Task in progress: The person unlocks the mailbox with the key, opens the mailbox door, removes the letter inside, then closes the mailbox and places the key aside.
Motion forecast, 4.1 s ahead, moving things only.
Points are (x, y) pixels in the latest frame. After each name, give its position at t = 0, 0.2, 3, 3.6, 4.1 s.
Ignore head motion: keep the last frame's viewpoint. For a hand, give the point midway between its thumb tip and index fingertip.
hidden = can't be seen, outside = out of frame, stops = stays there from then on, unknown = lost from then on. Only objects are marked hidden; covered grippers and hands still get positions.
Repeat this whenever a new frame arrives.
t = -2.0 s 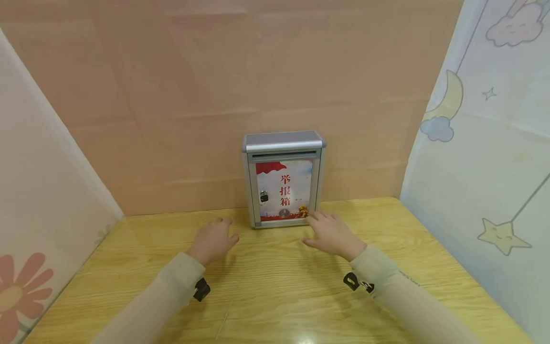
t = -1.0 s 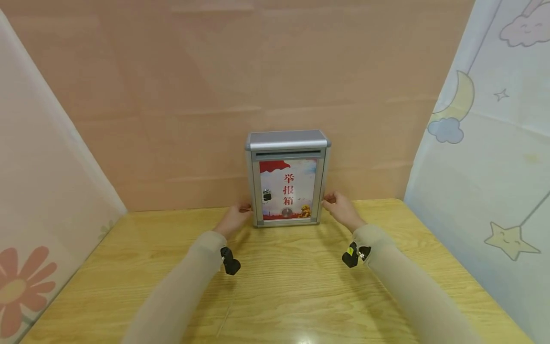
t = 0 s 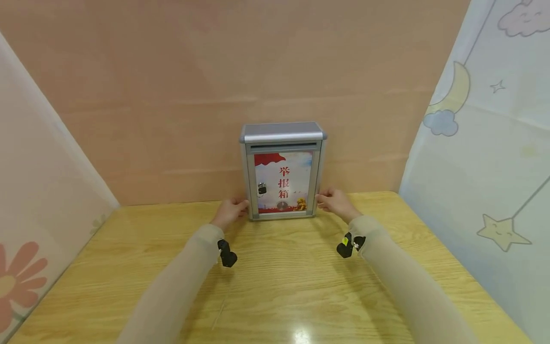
right hand: (323, 198) (323, 198) (319, 214) (262, 193) (262, 191)

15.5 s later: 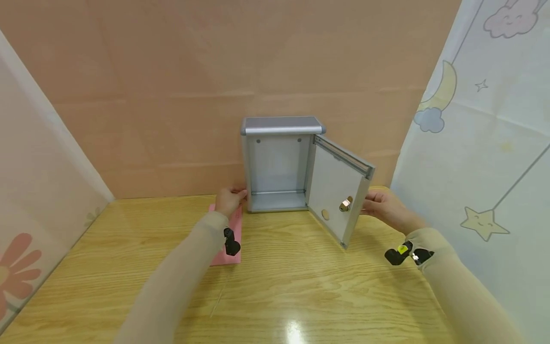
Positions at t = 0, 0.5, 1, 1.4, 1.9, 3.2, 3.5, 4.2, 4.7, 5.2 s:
black-headed keys: hidden (307, 210) (272, 195) (263, 184) (261, 180) stops
mailbox door with printed sign: (338, 190) (305, 188) (287, 182) (283, 177) stops
left hand: (9, 253) (250, 193) stops
right hand: (362, 203) (317, 213) (277, 200) (267, 191) (264, 185) stops

